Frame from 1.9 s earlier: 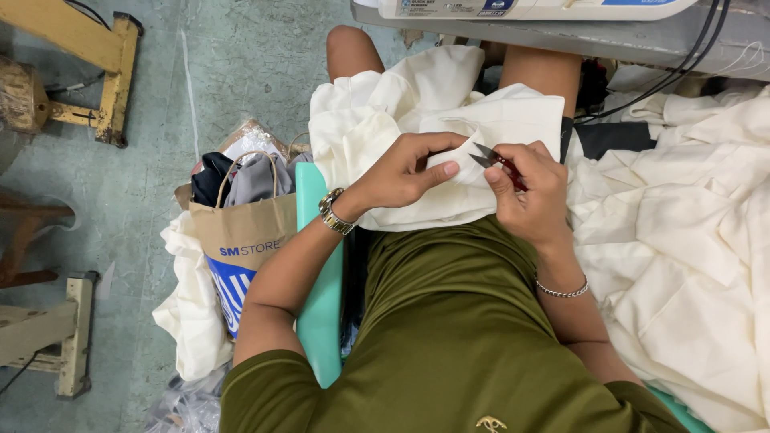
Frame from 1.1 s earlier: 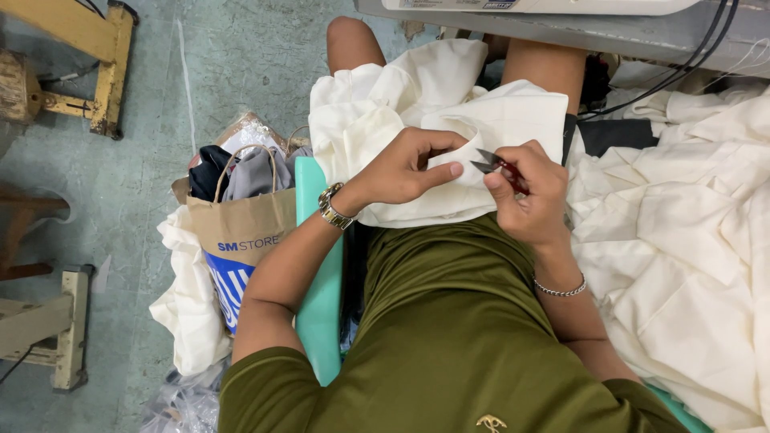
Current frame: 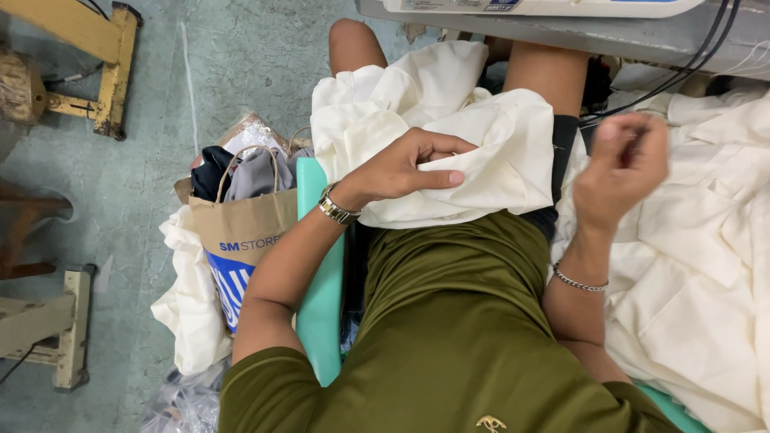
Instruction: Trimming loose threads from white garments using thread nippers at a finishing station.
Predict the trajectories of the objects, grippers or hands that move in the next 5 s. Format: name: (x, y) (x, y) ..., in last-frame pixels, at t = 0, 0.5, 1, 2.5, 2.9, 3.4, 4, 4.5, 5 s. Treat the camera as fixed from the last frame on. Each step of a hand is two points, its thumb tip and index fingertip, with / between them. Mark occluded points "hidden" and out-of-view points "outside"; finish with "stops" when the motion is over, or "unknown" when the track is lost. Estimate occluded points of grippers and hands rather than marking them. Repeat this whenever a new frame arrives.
red-handled thread nippers: (629, 147) (519, 183) (556, 184) (515, 187) (519, 179) (510, 202) (516, 199) (520, 187) (508, 176)
left hand: (463, 180)/(486, 158) (449, 178)/(479, 154) (457, 189)/(485, 193) (474, 179)/(470, 173) (481, 186)/(477, 161) (477, 168)/(477, 173) (469, 170)/(473, 151) (470, 179)/(481, 165) (465, 165)/(468, 167)
right hand: (604, 125)/(603, 128) (495, 162)/(493, 163) (528, 170)/(519, 136) (497, 166)/(496, 178) (512, 161)/(506, 169) (508, 159)/(498, 171) (479, 176)/(493, 156) (497, 165)/(490, 172) (522, 182)/(499, 185)

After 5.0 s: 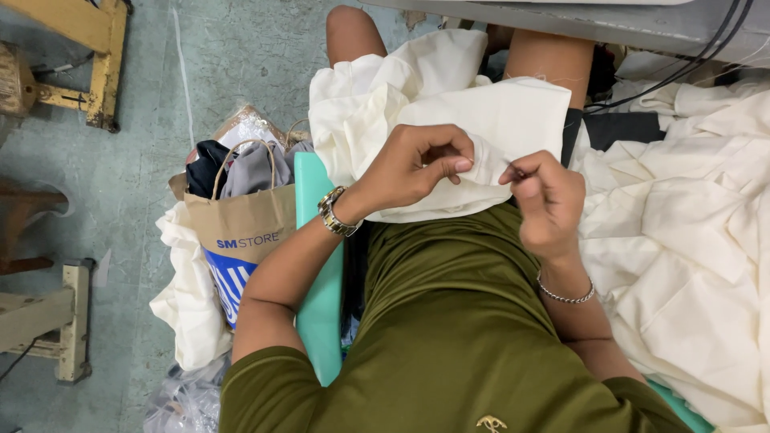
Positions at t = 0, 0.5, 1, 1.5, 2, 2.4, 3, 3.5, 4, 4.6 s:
red-handled thread nippers: (515, 172) (498, 175) (494, 174) (492, 179) (498, 188) (496, 208) (453, 225) (481, 197) stops
left hand: (471, 161)/(474, 162) (464, 145)/(465, 151) (463, 145)/(461, 154) (467, 148)/(463, 161) (429, 118)/(431, 130) (424, 122)/(432, 165) (459, 154)/(442, 147) (468, 157)/(462, 154) (466, 157)/(465, 151) (469, 160)/(470, 151)
right hand: (531, 179)/(505, 180) (486, 166)/(492, 174) (482, 166)/(489, 176) (480, 170)/(490, 183) (482, 173)/(490, 171) (484, 182)/(483, 194) (437, 236)/(436, 220) (494, 184)/(458, 197) (494, 186)/(455, 189) (496, 182)/(458, 187)

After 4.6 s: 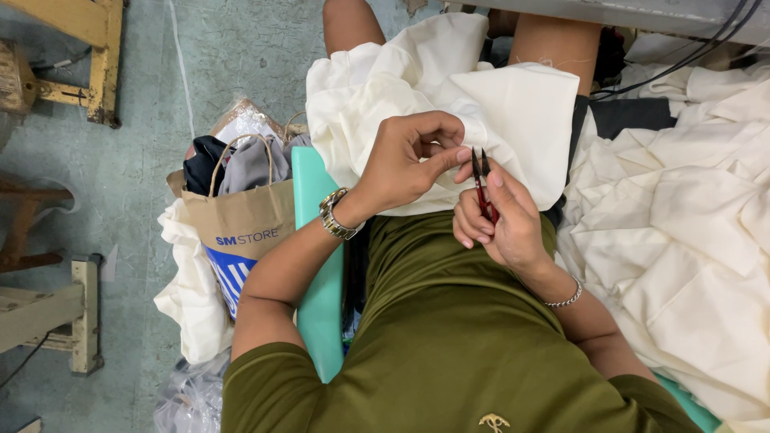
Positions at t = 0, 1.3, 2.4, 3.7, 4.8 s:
red-handled thread nippers: (482, 184) (488, 171) (489, 174) (489, 166) (488, 164)
left hand: (467, 151)/(468, 142) (478, 148)/(481, 149) (476, 146)/(477, 152) stops
right hand: (495, 173)/(456, 179) (501, 164)/(478, 197) (500, 158)/(476, 192) (501, 155)/(481, 190) (501, 156)/(482, 192)

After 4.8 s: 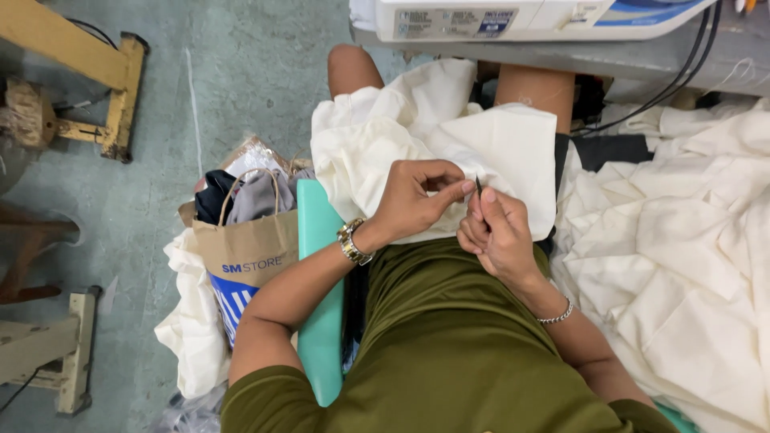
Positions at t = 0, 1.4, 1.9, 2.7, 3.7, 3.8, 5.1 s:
red-handled thread nippers: (480, 195) (488, 212) (472, 206) (518, 195) (473, 211) (474, 211) (478, 203)
left hand: (472, 184)/(469, 188) (458, 167)/(452, 188) (442, 165)/(425, 167) (443, 168)/(446, 166) (462, 183)/(459, 179) (462, 182)/(459, 178) (460, 179)/(465, 169)
right hand: (491, 188)/(475, 220) (466, 201)/(468, 209) (467, 205)/(463, 227) (501, 174)/(495, 181) (484, 195)/(447, 207) (483, 195)/(447, 207) (484, 184)/(454, 202)

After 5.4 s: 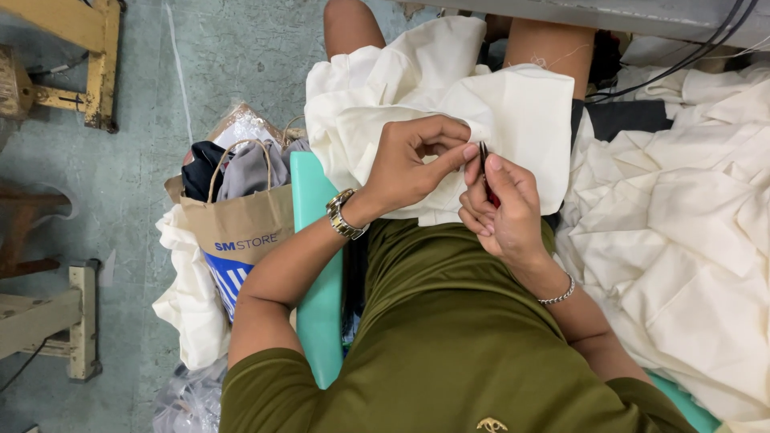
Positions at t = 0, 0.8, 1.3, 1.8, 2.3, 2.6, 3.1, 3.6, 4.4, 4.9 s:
left hand: (470, 148)/(477, 138) (470, 148)/(468, 141) (468, 143)/(468, 146) (466, 143)/(466, 145) (464, 143)/(467, 141) (465, 145)/(469, 145) (467, 148)/(469, 150) stops

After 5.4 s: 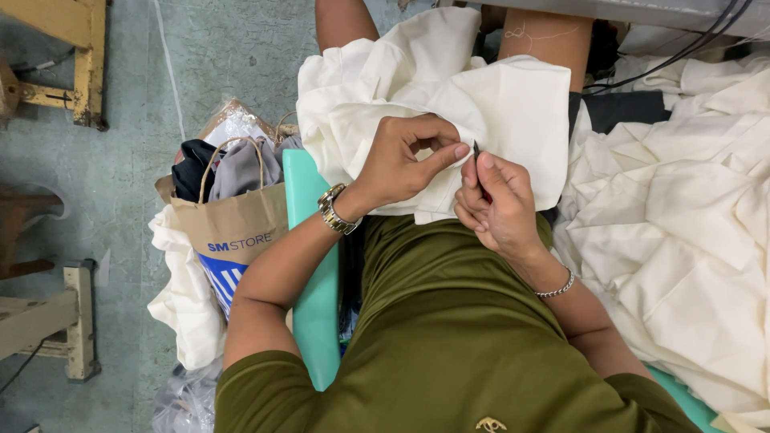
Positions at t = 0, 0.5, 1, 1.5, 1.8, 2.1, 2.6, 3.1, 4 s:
red-handled thread nippers: (478, 166) (497, 146) (463, 171) (490, 168) (474, 168) (471, 170) (473, 169) (472, 170) (485, 177)
left hand: (466, 147)/(466, 148) (466, 157)/(474, 142) (449, 122)/(445, 127) (450, 127)/(438, 129) (455, 131)/(453, 132) (449, 126)/(454, 129) (455, 128)/(459, 130) (460, 133)/(462, 136) (469, 148)/(477, 145)
right hand: (487, 153)/(468, 186) (485, 144)/(473, 159) (444, 167)/(458, 187) (504, 143)/(466, 171) (485, 146)/(446, 172) (480, 149)/(443, 175) (483, 147)/(442, 169) (483, 148)/(442, 170) (496, 153)/(461, 179)

